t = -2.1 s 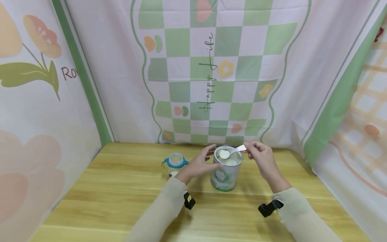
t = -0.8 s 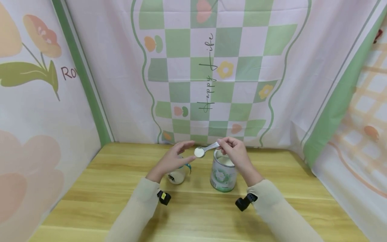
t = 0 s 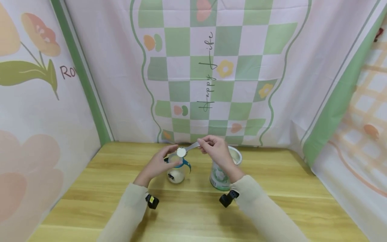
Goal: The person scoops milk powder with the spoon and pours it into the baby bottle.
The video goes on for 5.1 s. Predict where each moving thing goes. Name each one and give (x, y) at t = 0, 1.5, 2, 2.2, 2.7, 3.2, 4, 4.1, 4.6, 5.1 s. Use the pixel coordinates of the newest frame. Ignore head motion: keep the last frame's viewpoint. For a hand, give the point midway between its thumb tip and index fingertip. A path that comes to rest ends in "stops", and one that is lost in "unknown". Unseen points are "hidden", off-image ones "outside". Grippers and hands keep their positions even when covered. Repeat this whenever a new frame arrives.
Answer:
metal measuring spoon: (189, 149) (181, 154) (182, 157) (182, 158) (181, 160) (181, 160) (181, 158) (181, 158) (182, 156) (184, 153)
right hand: (206, 142) (194, 150) (191, 156) (192, 158) (193, 163) (194, 164) (193, 163) (194, 163) (195, 159) (199, 153)

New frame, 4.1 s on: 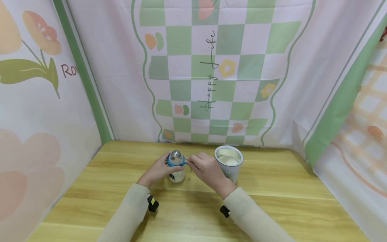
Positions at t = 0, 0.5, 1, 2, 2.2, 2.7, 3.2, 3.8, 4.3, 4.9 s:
metal measuring spoon: (182, 158) (183, 156) (185, 153) (191, 150) (197, 149) (211, 148) (223, 147) (233, 148) (235, 153) (235, 156)
left hand: (188, 160) (188, 160) (188, 159) (189, 160) (188, 160) (189, 159) (189, 156) (198, 150) (214, 152) (228, 157)
right hand: (194, 163) (196, 159) (200, 153) (209, 145) (215, 144) (230, 141) (243, 141) (252, 141) (250, 147) (249, 150)

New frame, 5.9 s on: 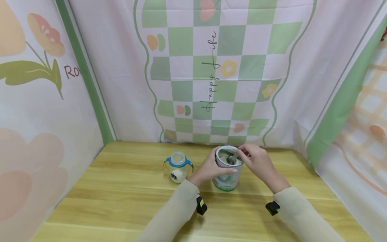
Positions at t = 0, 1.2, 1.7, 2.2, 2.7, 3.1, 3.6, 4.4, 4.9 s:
metal measuring spoon: (235, 157) (230, 160) (228, 161) (228, 160) (229, 157) (232, 156) (233, 155) stops
right hand: (245, 152) (239, 160) (236, 160) (237, 157) (239, 152) (245, 150) (249, 150) (252, 150) (254, 149)

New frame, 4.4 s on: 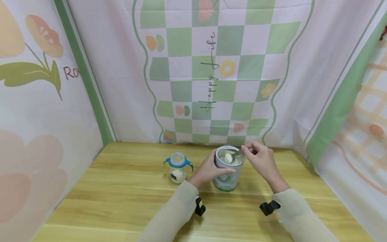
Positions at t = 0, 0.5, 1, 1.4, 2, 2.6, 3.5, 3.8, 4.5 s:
metal measuring spoon: (235, 155) (235, 155) (237, 155) (238, 154) (234, 150) (218, 147) (198, 146) (192, 147) (187, 150)
left hand: (236, 157) (236, 157) (236, 157) (232, 154) (224, 153) (212, 151) (191, 152) (188, 154) (188, 159)
right hand: (251, 149) (253, 149) (256, 149) (256, 149) (254, 146) (238, 142) (217, 142) (211, 144) (204, 147)

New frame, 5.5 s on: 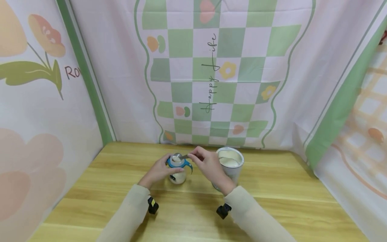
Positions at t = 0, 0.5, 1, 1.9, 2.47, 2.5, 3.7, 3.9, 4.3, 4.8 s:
metal measuring spoon: (183, 157) (184, 159) (184, 161) (184, 160) (184, 158) (184, 158) (195, 152) (199, 152) (207, 153) (217, 154)
right hand: (197, 156) (197, 161) (198, 166) (199, 166) (199, 161) (199, 160) (214, 148) (217, 147) (225, 147) (237, 147)

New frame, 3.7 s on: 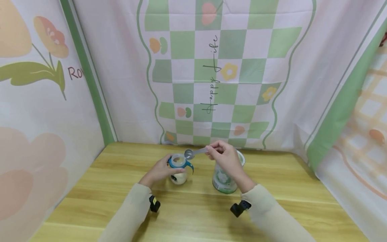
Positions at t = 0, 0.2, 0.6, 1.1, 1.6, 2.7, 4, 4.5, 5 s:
metal measuring spoon: (197, 152) (200, 152) (208, 154) (219, 155) (228, 152) (235, 156) (230, 157) stops
left hand: (189, 162) (189, 162) (190, 159) (194, 156) (203, 155) (227, 160) (238, 160) stops
right hand: (215, 148) (218, 148) (226, 147) (238, 147) (248, 146) (251, 150) (242, 152) (241, 153) (239, 155)

